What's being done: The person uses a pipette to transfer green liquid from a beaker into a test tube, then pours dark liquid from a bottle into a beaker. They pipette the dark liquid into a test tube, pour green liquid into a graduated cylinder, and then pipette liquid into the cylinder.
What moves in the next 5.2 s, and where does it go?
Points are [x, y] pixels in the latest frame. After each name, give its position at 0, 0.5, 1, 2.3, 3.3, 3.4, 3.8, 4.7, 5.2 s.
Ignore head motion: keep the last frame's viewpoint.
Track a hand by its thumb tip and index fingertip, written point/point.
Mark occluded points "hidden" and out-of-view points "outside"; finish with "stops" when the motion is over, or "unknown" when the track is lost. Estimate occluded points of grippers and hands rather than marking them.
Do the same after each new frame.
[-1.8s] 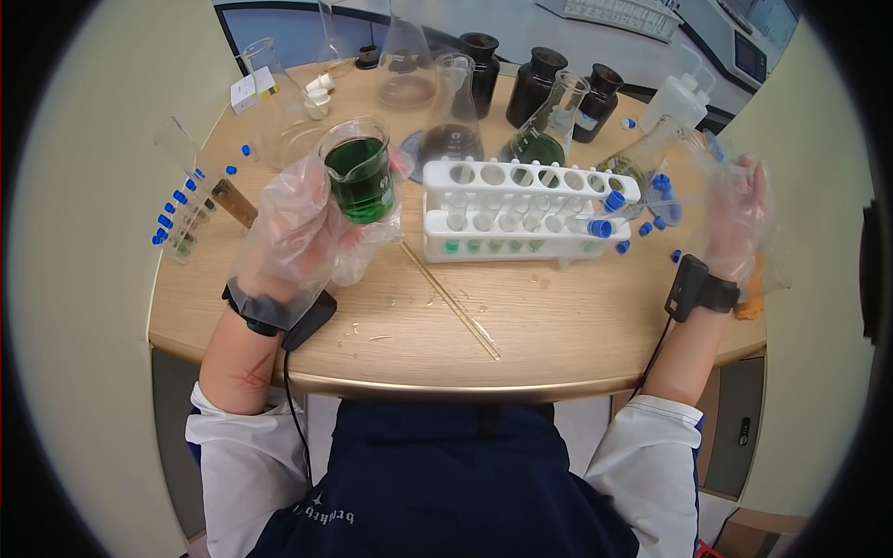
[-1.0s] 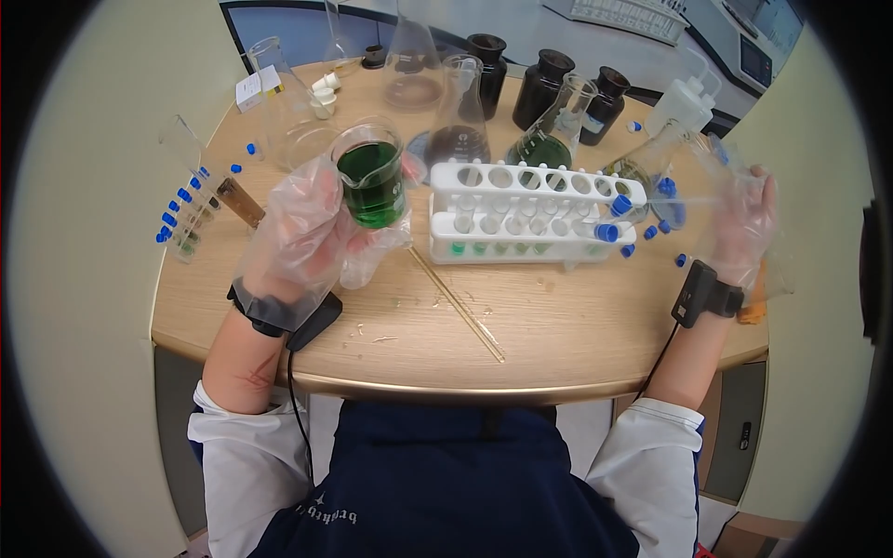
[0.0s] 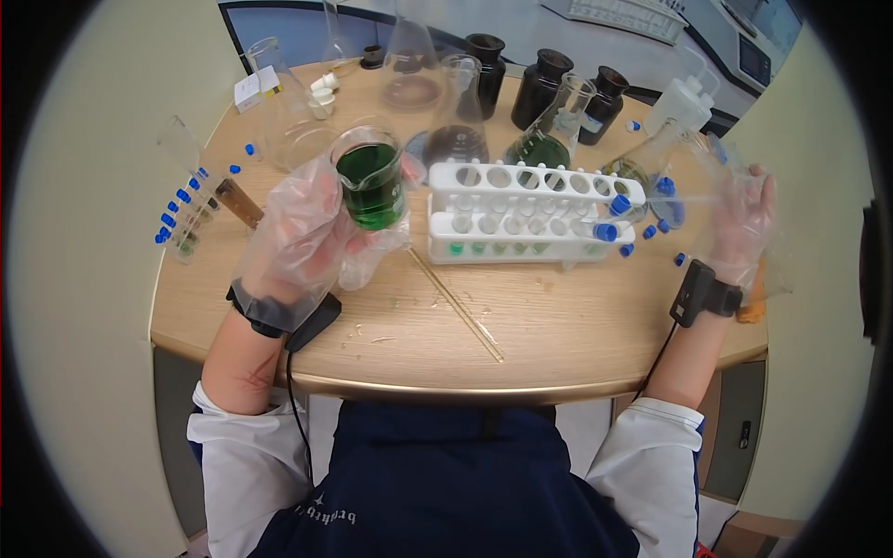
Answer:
small glass beaker: [368, 180] [366, 176] [357, 175] [364, 206] [358, 161] [356, 161] [306, 130] [249, 98] [241, 93]
clear plastic pipette: [694, 199] [700, 203] [708, 202] [708, 192] [690, 185] [694, 188] [686, 189] [687, 187] [706, 180]
left hand: [312, 157]/[398, 164] [318, 163]/[390, 161] [306, 169]/[394, 170] [333, 154]/[387, 191] [305, 150]/[385, 146] [303, 149]/[383, 147] [246, 130]/[335, 111] [217, 99]/[259, 78] [226, 96]/[247, 73]
right hand: [768, 177]/[756, 171] [775, 182]/[765, 178] [782, 185]/[773, 187] [778, 189]/[764, 177] [734, 178]/[736, 166] [730, 183]/[734, 169] [728, 187]/[736, 165] [745, 179]/[736, 168] [761, 194]/[749, 185]

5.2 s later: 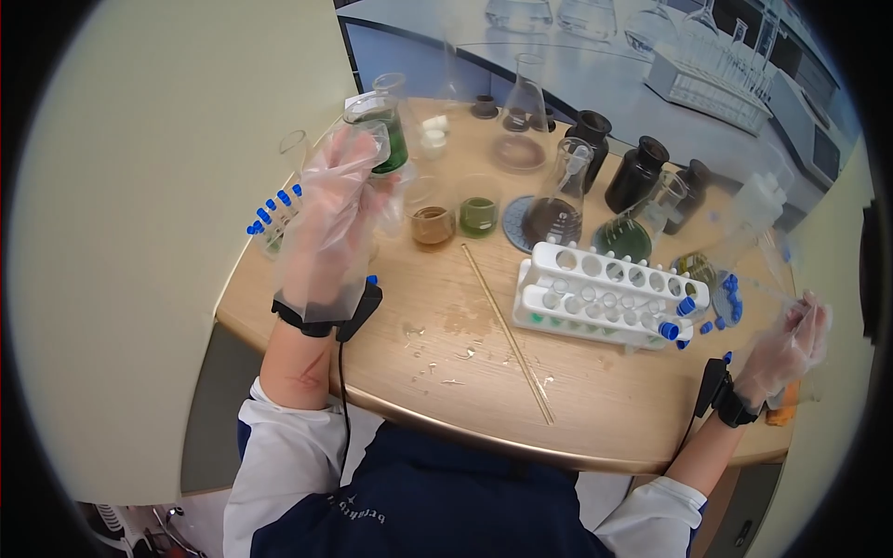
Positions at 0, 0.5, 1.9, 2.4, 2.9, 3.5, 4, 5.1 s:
small glass beaker: [378, 135] [366, 134] [360, 138] [302, 139] [224, 182] [239, 157] [262, 148] [263, 143]
clear plastic pipette: [765, 289] [782, 285] [786, 287] [773, 268] [779, 263] [777, 259] [773, 262] [771, 267]
left hand: [367, 138]/[384, 115] [358, 134]/[362, 111] [342, 133]/[357, 110] [260, 143]/[313, 124] [211, 189]/[222, 167] [239, 158]/[237, 147] [266, 150]/[258, 144] [272, 152]/[255, 144]
right hand: [809, 308]/[801, 298] [797, 320]/[792, 310] [785, 338]/[791, 316] [760, 316]/[770, 297] [761, 308]/[771, 292] [758, 311]/[769, 289] [754, 309]/[764, 287] [757, 309]/[765, 296]

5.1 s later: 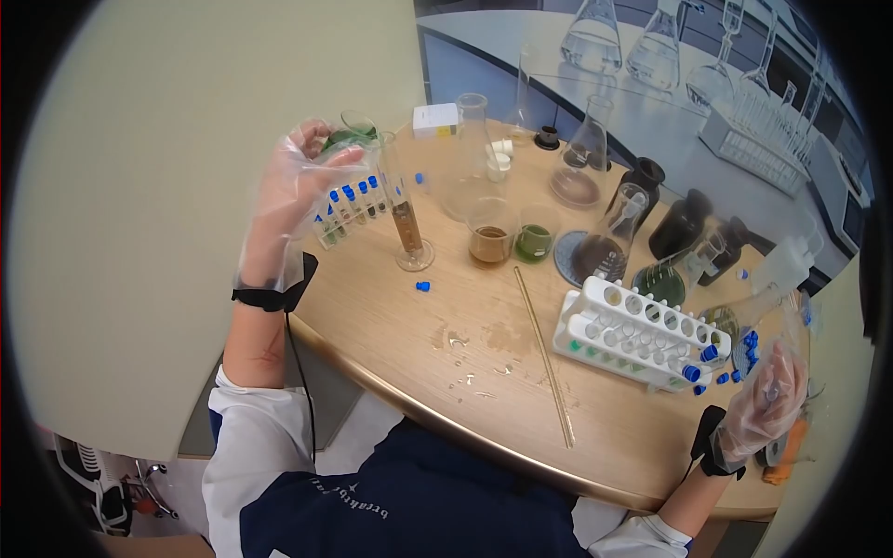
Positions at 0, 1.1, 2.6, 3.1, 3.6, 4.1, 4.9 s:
small glass beaker: [349, 137] [344, 135] [346, 122] [354, 110] [322, 203] [547, 355] [459, 362]
clear plastic pipette: [788, 325] [788, 324] [787, 321] [788, 323] [792, 325] [702, 328] [518, 321]
left hand: [359, 148]/[339, 136] [346, 153]/[333, 136] [344, 135]/[339, 96] [345, 125]/[346, 84] [308, 228]/[331, 193] [543, 385]/[570, 349] [411, 324]/[419, 312]
right hand: [771, 362]/[779, 350] [770, 363]/[779, 350] [767, 362]/[775, 347] [766, 362]/[776, 346] [772, 365]/[782, 351] [625, 410]/[634, 375] [474, 398]/[483, 383]

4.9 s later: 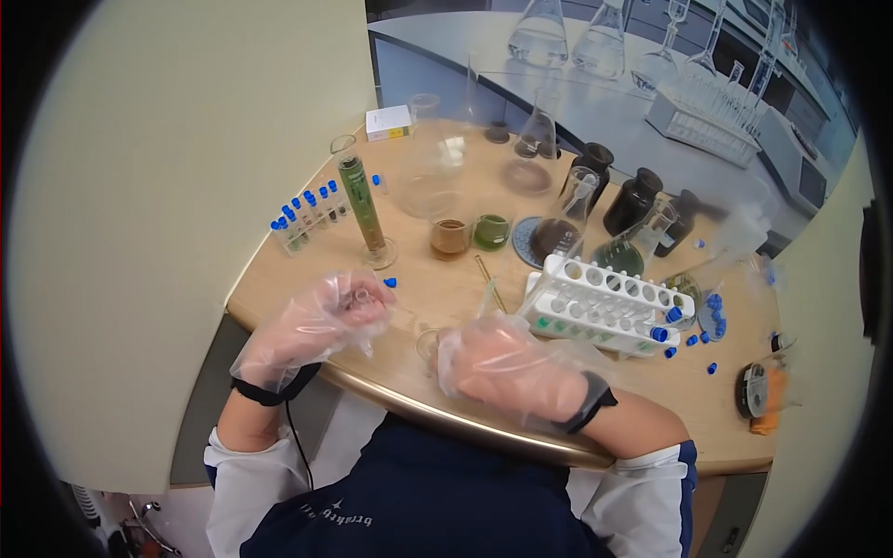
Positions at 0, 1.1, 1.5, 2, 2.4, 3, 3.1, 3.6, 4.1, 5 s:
small glass beaker: [435, 349] [434, 329] stops
clear plastic pipette: [487, 303] [716, 201] [709, 132] [653, 168] [655, 172] [667, 166] [675, 151] outside [335, 39] [306, 81]
left hand: [386, 315]/[392, 303] [490, 300]/[494, 290] [480, 291]/[476, 295] [466, 280]/[455, 286] [463, 280]/[457, 283] [461, 278]/[448, 282] [461, 278]/[448, 282] [453, 274]/[434, 281] [451, 275]/[427, 281] [447, 272]/[420, 278]
right hand: [455, 380]/[461, 365] [796, 168]/[781, 147] [730, 121]/[722, 116] [652, 148]/[661, 162] [651, 154]/[661, 170] [674, 134]/[690, 148] [687, 111]/[709, 124] outside outside [291, 1]/[316, 20]

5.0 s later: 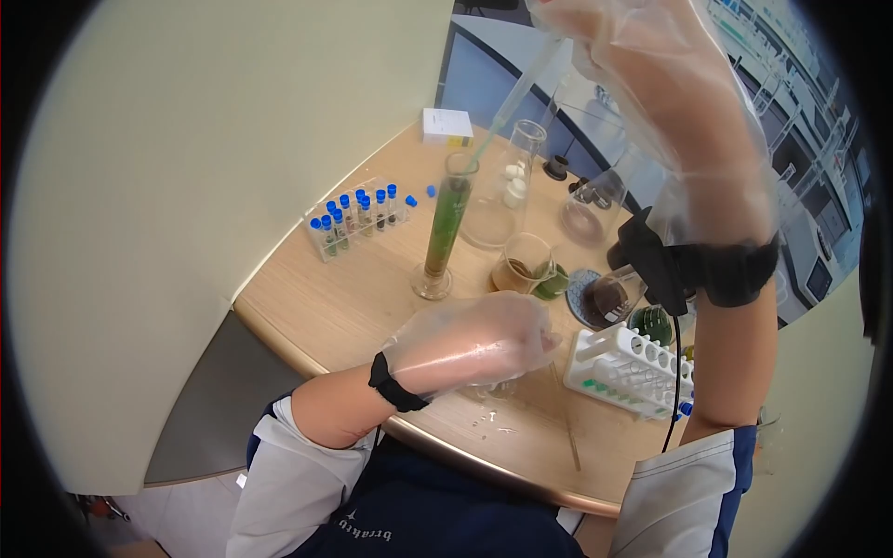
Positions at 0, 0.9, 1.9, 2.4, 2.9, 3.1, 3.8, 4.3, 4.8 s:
small glass beaker: [495, 386] [495, 386] [495, 386] [495, 386] [495, 386] [495, 386] [495, 386] [507, 370] [519, 332]
clear plastic pipette: [519, 91] [530, 75] [628, 127] [747, 376] [739, 391] [727, 380] [706, 387] hidden hidden
left hand: [548, 343]/[514, 341] [547, 341]/[529, 341] [550, 333]/[537, 340] [557, 331]/[560, 311] [566, 348]/[562, 326] [549, 349]/[545, 335] [475, 418]/[459, 400] [515, 388]/[524, 352] [499, 314]/[493, 278]
right hand: outside/[584, 22] outside/[603, 33] [764, 112]/[766, 92] [749, 440]/[783, 428] [741, 415]/[748, 419] [728, 403]/[732, 408] [704, 417]/[704, 403] [583, 517]/[590, 506] [528, 458]/[532, 446]

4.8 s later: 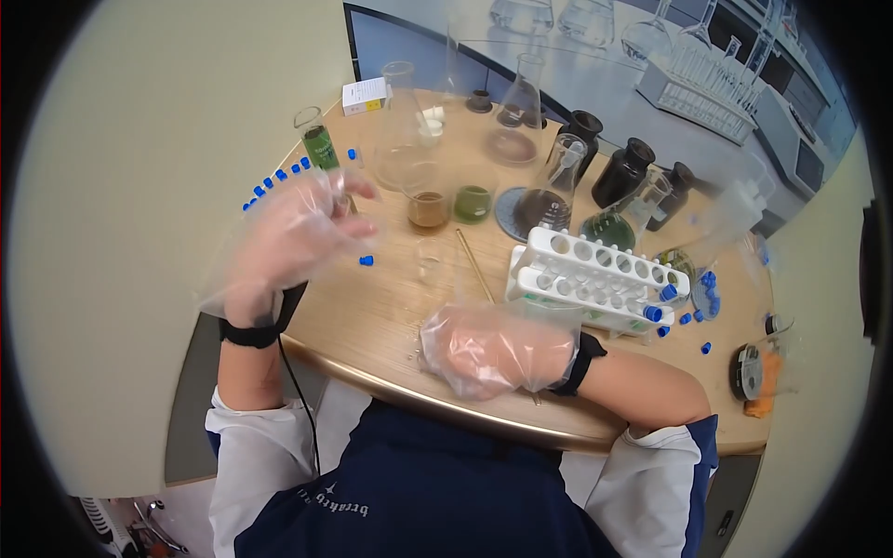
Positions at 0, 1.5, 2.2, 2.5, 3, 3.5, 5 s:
glass stirring rod: [493, 303] hidden [297, 75] [286, 107] [298, 113] [305, 118] [304, 122]
left hand: [372, 233]/[367, 203] [428, 341]/[428, 343] [410, 322]/[430, 320] [423, 325]/[435, 323] [418, 325]/[430, 321] [420, 328]/[433, 324] [426, 323]/[427, 323]
right hand: [444, 382]/[449, 369] [679, 39]/[659, 36] [257, 31]/[264, 34] [235, 80]/[251, 84] [253, 80]/[266, 88] [269, 89]/[277, 99] [266, 87]/[274, 94]

